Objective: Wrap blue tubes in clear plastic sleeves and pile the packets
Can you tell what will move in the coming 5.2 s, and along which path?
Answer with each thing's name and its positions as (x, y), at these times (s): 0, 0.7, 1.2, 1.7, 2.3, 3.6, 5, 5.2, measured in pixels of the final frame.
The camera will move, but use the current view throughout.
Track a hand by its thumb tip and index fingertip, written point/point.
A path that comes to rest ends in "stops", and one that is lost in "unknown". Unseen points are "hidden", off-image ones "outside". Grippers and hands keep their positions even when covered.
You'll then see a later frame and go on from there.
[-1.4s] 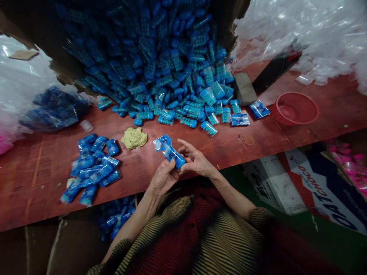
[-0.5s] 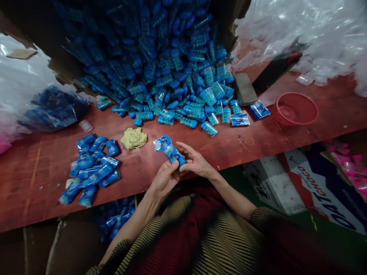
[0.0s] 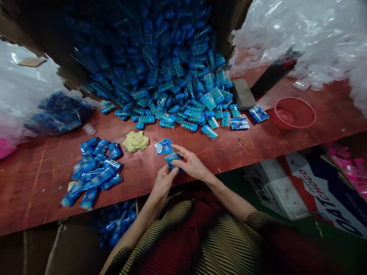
blue tube in printed sleeve: (173, 161) (117, 158) stops
blue printed plastic sleeve: hidden hidden hidden (163, 147) (163, 150) (164, 148) (170, 153) (170, 152)
left hand: (180, 167)/(180, 162) (151, 151)/(145, 145) (137, 143)/(135, 135) (148, 150)/(145, 146) (165, 150)/(164, 152) (167, 148)/(163, 148) (169, 150)/(168, 153) (169, 149)/(168, 152)
right hand: (172, 163)/(168, 146) (168, 148)/(169, 148) (141, 144)/(134, 137) (170, 147)/(169, 147) (168, 148)/(167, 143) (168, 143)/(168, 148) (171, 145)/(175, 152) (170, 148)/(171, 150)

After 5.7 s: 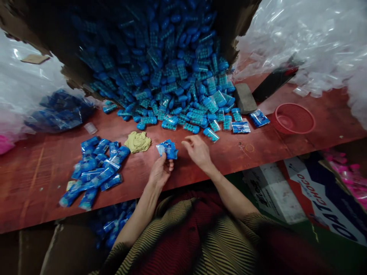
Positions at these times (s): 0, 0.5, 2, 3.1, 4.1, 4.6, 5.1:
blue candy tube: (211, 134) (198, 135) (176, 155) (177, 161) stops
left hand: (167, 149)/(168, 156) (166, 152)/(168, 159) (164, 151)/(167, 154) (175, 157)/(179, 156) stops
right hand: (185, 141)/(185, 141) (192, 139)/(193, 134) (180, 162)/(183, 151) (179, 166)/(177, 149) (182, 168)/(178, 143) (181, 172)/(177, 144) (180, 168)/(174, 146)

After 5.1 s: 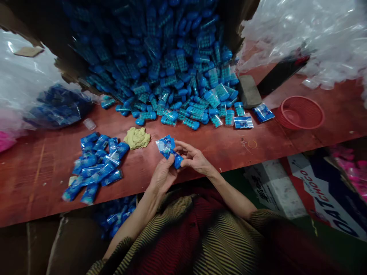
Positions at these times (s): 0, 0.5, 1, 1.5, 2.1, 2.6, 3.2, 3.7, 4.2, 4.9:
blue candy tube: (175, 158) (175, 157) (175, 157) (175, 157) (182, 168) (177, 168) (102, 155) stops
blue printed plastic sleeve: (173, 155) (173, 155) (173, 156) (172, 156) (182, 168) (177, 168) (102, 155) stops
blue printed plastic sleeve: hidden hidden hidden hidden hidden hidden hidden (165, 145) (160, 148) (162, 154)
left hand: (176, 152)/(179, 151) (178, 154)/(181, 153) (179, 157)/(182, 152) (177, 155)/(182, 152) (185, 165)/(187, 160) (178, 164)/(179, 164) (115, 159)/(101, 152) (150, 154)/(149, 151) (163, 152)/(163, 150) (164, 151)/(163, 153)
right hand: (178, 165)/(173, 142) (179, 165)/(175, 143) (179, 165)/(177, 144) (178, 165)/(173, 148) (176, 160)/(169, 145) (171, 157)/(165, 153) (138, 151)/(135, 134) (168, 146)/(167, 142) (166, 152)/(162, 149) (167, 150)/(170, 156)

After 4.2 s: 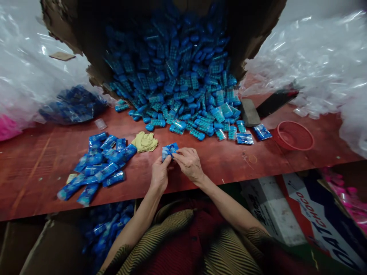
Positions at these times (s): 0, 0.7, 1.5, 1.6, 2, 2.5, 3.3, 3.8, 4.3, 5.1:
blue candy tube: (197, 134) (197, 134) (197, 134) (197, 134) (197, 134) (197, 133) (194, 141) (194, 141) (193, 140) (192, 157)
blue printed plastic sleeve: (169, 152) (171, 158) (175, 157) (175, 156) (180, 154) (179, 164) (175, 157) (179, 162) (176, 157) (174, 156)
left hand: (173, 155)/(172, 154) (174, 155)/(171, 157) (179, 155)/(175, 153) (178, 154)/(174, 153) (182, 156)/(180, 154) (174, 154)/(173, 157) (168, 154)/(172, 156) (175, 159)/(174, 164) (170, 157)/(172, 163) (166, 160)/(171, 162)
right hand: (175, 157)/(171, 153) (176, 154)/(178, 161) (178, 153)/(178, 156) (179, 152)/(179, 156) (184, 149)/(185, 158) (192, 141)/(192, 137) (182, 160)/(180, 145) (180, 160)/(181, 144) (185, 150)/(184, 139) (192, 162)/(184, 153)

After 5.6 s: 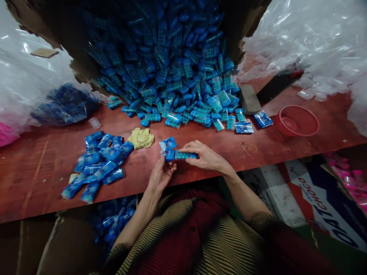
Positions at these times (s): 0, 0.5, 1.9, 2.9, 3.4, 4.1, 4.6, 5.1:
blue candy tube: (186, 156) (184, 156) (185, 161) (183, 158) (182, 159) (181, 159) (178, 159) (176, 161)
right hand: (187, 159)/(176, 153) (185, 161)/(175, 155) (187, 164)/(178, 158) (187, 162)/(175, 157) (184, 163)/(175, 154) (185, 163)/(174, 156) (182, 163)/(174, 154) (180, 164)/(174, 155)

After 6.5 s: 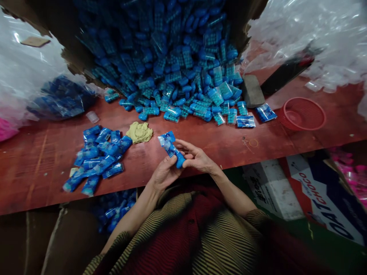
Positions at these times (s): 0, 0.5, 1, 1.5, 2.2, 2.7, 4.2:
left hand: (178, 155)/(182, 153) (180, 156)/(184, 150) (180, 153)/(183, 150) (179, 152)/(182, 152) (178, 151)/(184, 149) (180, 151)/(185, 149) (130, 141)/(129, 133)
right hand: (180, 167)/(174, 141) (182, 168)/(176, 142) (181, 159)/(178, 140) (180, 163)/(175, 140) (180, 158)/(175, 140) (179, 159)/(174, 145) unknown

